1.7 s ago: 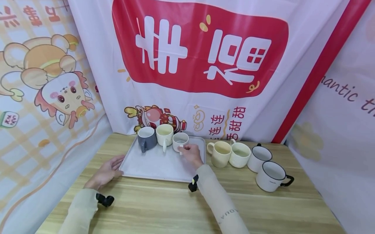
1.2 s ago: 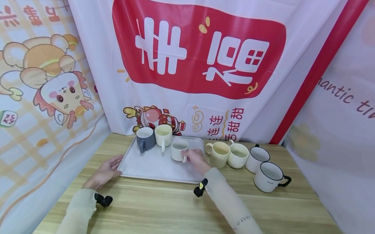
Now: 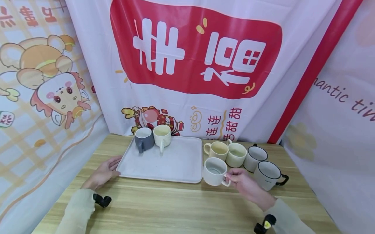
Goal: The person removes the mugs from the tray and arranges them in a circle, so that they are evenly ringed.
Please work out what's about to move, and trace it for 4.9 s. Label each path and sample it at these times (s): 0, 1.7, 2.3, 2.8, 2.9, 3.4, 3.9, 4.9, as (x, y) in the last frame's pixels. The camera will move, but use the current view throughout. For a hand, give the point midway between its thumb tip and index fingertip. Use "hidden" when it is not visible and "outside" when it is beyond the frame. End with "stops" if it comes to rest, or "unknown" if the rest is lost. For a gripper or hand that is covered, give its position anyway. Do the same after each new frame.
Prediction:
short off-white mug: (214, 172) (259, 192) stops
right hand: (223, 176) (266, 200) (269, 193) (258, 170) (251, 167) (210, 156) (176, 151) (156, 147)

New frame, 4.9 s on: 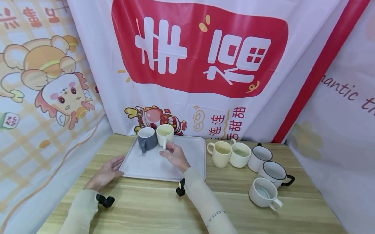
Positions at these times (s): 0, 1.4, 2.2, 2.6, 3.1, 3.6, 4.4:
cream mug with large handle: (165, 135) (174, 165) (212, 172) (222, 174) (225, 171) (223, 169) (221, 168)
right hand: (159, 147) (181, 170) (216, 185) (223, 186) (219, 183) (208, 180) (204, 180)

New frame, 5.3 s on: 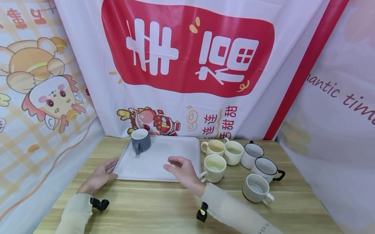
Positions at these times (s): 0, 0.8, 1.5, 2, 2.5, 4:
dark gray mug: (141, 140) (141, 140) (141, 140) (139, 145) (139, 156) (208, 176)
right hand: (163, 161) (137, 154) (132, 150) (134, 153) (141, 159) (217, 185)

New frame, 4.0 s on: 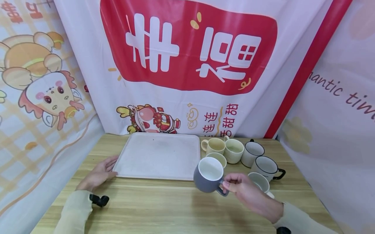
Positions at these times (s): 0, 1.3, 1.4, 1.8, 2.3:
dark gray mug: (209, 175) (231, 185) (231, 186) (232, 183) hidden
right hand: (218, 184) (232, 198) stops

